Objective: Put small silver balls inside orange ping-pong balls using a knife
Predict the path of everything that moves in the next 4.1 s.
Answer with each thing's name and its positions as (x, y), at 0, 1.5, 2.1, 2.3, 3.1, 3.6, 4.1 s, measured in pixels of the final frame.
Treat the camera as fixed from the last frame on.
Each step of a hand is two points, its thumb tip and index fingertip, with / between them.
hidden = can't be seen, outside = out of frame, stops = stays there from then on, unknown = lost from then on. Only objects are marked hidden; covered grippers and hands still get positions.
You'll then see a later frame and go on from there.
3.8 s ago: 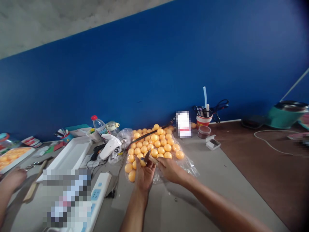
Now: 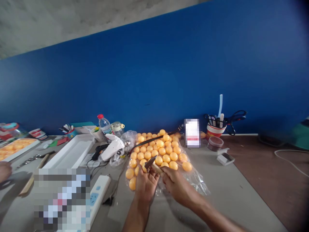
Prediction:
small hammer with wooden handle: (157, 168) (192, 181) stops
orange ping-pong ball with metal fitting: (145, 168) (146, 169) (148, 171) (150, 171) (145, 169) (147, 170) (152, 174)
tiny silver piece: (180, 219) (180, 219) (180, 219) (179, 207) (176, 168) (176, 165) (175, 163)
left hand: (144, 163)/(149, 160) (144, 162)/(148, 163) (147, 164)/(147, 164) (150, 164)/(150, 164) (144, 161)/(146, 162) (147, 163)/(147, 164) (155, 169)/(155, 163)
right hand: (160, 172)/(160, 181) (177, 180)/(173, 179) (178, 209)/(174, 214) (180, 216)/(177, 223) (177, 171)/(179, 169) (179, 170)/(178, 166) (178, 169)/(176, 163)

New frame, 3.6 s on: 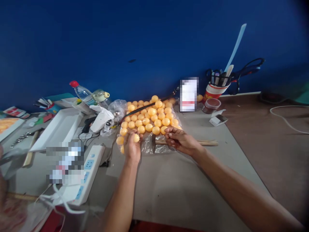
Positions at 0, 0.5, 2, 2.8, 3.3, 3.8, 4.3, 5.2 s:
orange ping-pong ball with metal fitting: (136, 138) (143, 140) (142, 139) (143, 139) (143, 139) (141, 137) (139, 134) (143, 136)
tiny silver piece: (166, 131) (165, 128) (164, 137) hidden hidden (152, 136) (155, 132) (151, 133)
left hand: (135, 131)/(136, 132) (146, 136)/(146, 131) (144, 132)/(145, 134) stops
right hand: (168, 135)/(168, 132) (168, 134)/(166, 129) (166, 141)/(167, 135) (152, 131)/(154, 132) (154, 136)/(156, 133) (156, 138)/(157, 133) (157, 131)/(157, 130) (156, 133)/(155, 130)

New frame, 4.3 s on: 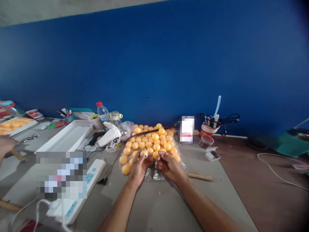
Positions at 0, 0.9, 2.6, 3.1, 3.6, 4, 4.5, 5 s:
orange ping-pong ball with metal fitting: (144, 155) (147, 157) hidden hidden hidden (151, 158) stops
left hand: (145, 153)/(146, 150) (145, 152)/(150, 157) unknown
right hand: (160, 154)/(160, 154) (159, 157)/(158, 154) (156, 159)/(158, 159) stops

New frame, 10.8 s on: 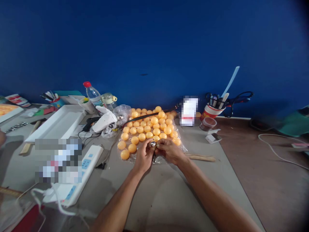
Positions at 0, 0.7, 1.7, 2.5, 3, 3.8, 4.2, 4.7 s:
orange ping-pong ball with metal fitting: (153, 144) (153, 145) (143, 144) (140, 148) (142, 147) (143, 141) (143, 140) (140, 141)
left hand: (154, 146)/(153, 140) (155, 147)/(154, 140) (143, 139)/(144, 139) (136, 137)/(143, 142) (137, 136)/(144, 144) (146, 140)/(144, 135) (143, 138)/(142, 135) (147, 141)/(141, 136)
right hand: (155, 145)/(158, 146) (155, 145)/(159, 145) (156, 143)/(157, 145) (157, 149)/(154, 150) (156, 150)/(154, 149) (160, 151)/(155, 146) stops

